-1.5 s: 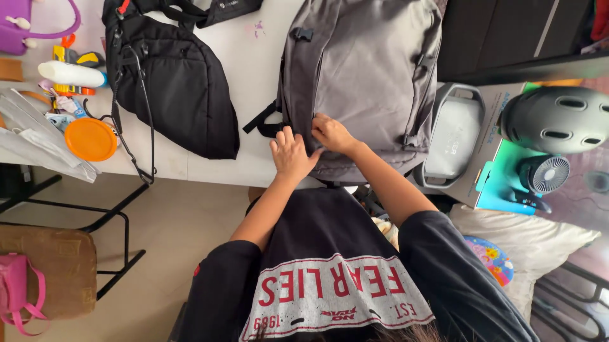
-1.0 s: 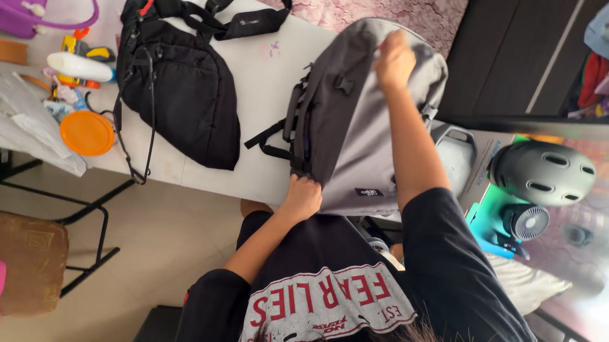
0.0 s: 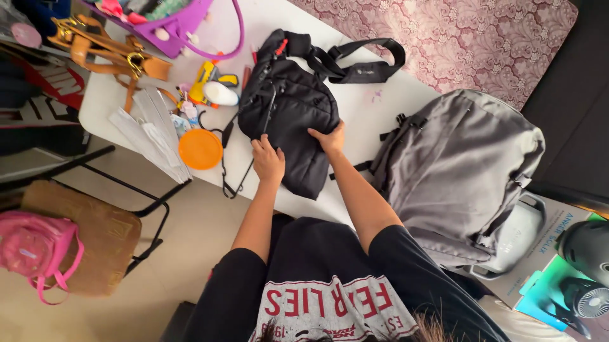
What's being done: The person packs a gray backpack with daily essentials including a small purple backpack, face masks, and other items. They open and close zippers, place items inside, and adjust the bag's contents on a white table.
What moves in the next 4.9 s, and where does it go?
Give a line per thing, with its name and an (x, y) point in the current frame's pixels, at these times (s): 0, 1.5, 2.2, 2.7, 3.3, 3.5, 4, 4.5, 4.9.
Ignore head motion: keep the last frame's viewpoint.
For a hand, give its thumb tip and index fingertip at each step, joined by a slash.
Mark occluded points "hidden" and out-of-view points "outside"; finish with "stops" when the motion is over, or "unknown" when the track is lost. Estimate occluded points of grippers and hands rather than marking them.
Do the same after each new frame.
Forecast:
black sling bag: (293, 122) (431, 222) (402, 198) (483, 214) (462, 183) (448, 188) (468, 208) (456, 203) (534, 199)
left hand: (278, 149)/(264, 136) (431, 230)/(435, 206) (443, 161)/(437, 160) (524, 133)/(509, 120) (441, 182)/(439, 151) (433, 183)/(434, 164) (466, 183)/(455, 179) (412, 205)/(392, 172) (446, 182)/(442, 170)
right hand: (310, 130)/(339, 119) (494, 312)/(516, 233) (432, 288)/(416, 207) (535, 276)/(531, 243) (469, 172)/(485, 163) (440, 175)/(451, 164) (482, 175)/(484, 179) (466, 224)/(495, 234) (575, 203)/(598, 207)

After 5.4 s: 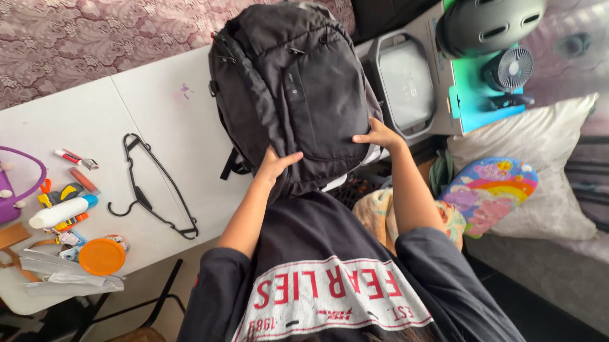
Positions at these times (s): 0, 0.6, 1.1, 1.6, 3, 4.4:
black sling bag: (309, 105) (319, 99) (336, 72) (285, 109) stops
round container with orange lid: (102, 256) (102, 256) (102, 256) (102, 256) (135, 226) (167, 174)
bunch of white papers and face mask: (65, 274) (65, 274) (65, 274) (65, 274) (65, 274) (72, 286)
left hand: (299, 151)/(288, 133) (308, 146)/(291, 131) (331, 144)/(316, 126) (208, 211)/(203, 205) (145, 245)/(104, 221) (92, 290)/(69, 289)
right hand: (353, 137)/(355, 114) (366, 163)/(368, 150) (324, 124)/(335, 86) (239, 158)/(237, 147) (171, 198)/(179, 186) (102, 242)/(96, 238)

